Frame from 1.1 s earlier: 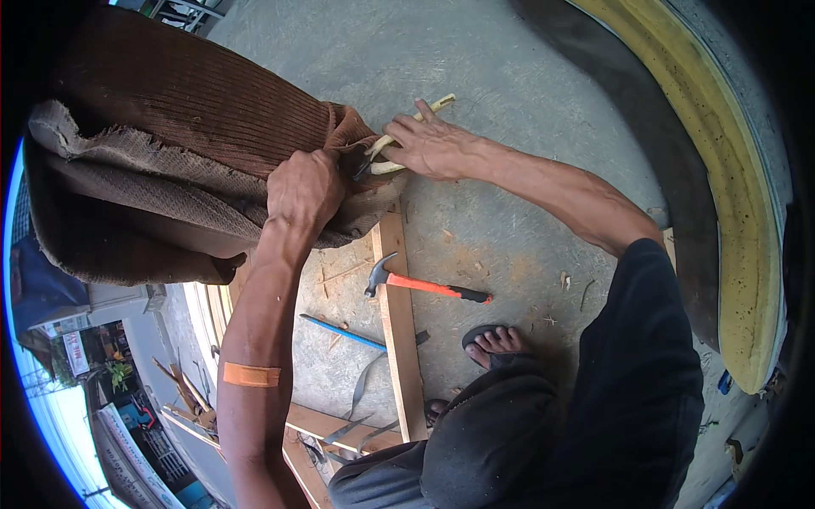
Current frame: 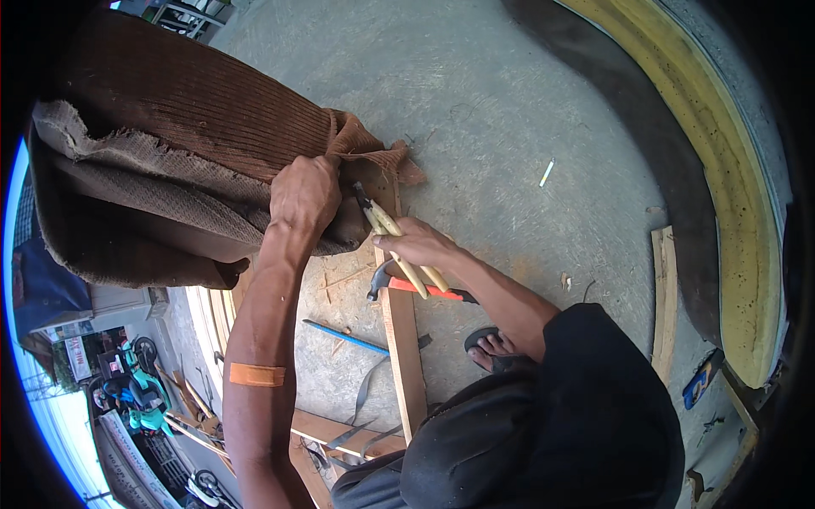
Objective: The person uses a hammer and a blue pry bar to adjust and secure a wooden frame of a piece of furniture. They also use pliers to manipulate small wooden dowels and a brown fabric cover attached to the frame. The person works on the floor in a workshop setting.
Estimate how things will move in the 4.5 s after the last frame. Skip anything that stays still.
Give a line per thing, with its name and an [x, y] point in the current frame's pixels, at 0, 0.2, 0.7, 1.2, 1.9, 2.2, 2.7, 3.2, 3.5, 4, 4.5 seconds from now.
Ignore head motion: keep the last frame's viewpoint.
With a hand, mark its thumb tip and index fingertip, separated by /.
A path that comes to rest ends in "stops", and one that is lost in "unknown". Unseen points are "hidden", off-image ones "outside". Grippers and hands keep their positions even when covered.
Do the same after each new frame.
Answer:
pliers with pale yellow handles: [392, 235] [401, 206] [408, 209] [368, 263] [396, 180] [373, 190] [386, 237] [401, 306] [415, 322] [482, 271] [477, 271]
brown fabric cover: [197, 155] [199, 155] [196, 153] [189, 158] [194, 161] [195, 157] [195, 161] [183, 158] [191, 163] [209, 176] [231, 201]
left hand: [330, 170]/[324, 172] [319, 171]/[319, 172] [318, 173]/[320, 172] [319, 179]/[321, 176] [321, 174]/[322, 173] [320, 174]/[322, 172] [318, 177]/[323, 171] [321, 180]/[325, 171] [344, 224]/[353, 197] [285, 238]/[291, 229] [283, 257]/[291, 234]
right hand: [373, 238]/[387, 241] [377, 217]/[403, 213] [370, 212]/[400, 220] [351, 235]/[352, 249] [386, 183]/[374, 160] [377, 201]/[394, 192] [358, 224]/[369, 240] [373, 280]/[380, 291] [399, 324]/[395, 300] [474, 282]/[472, 251] [446, 310]/[453, 293]

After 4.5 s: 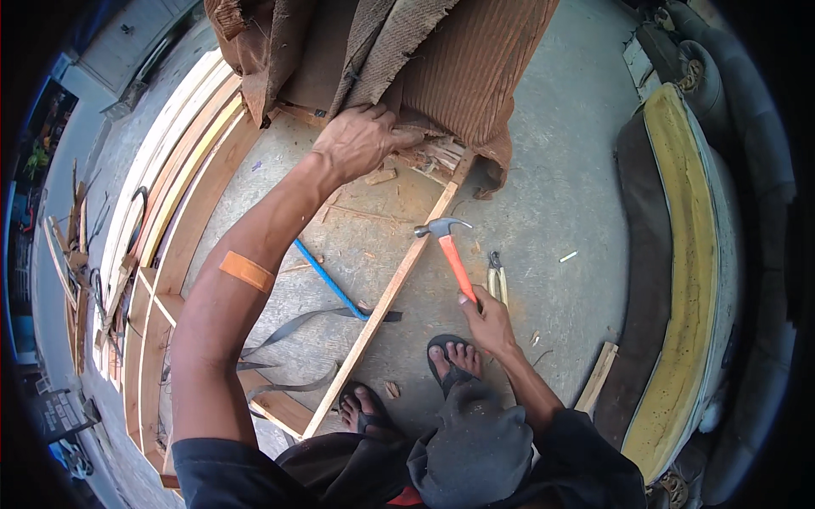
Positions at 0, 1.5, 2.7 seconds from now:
claw hammer with orange handle: [455, 263] [470, 296] [471, 295]
brown fabric cover: [388, 57] [425, 64] [446, 50]
left hand: [384, 141]/[409, 132] [414, 207]/[420, 194] [430, 122]/[424, 123]
right hand: [461, 298]/[468, 290] [472, 321]/[478, 322] [484, 326]/[491, 314]

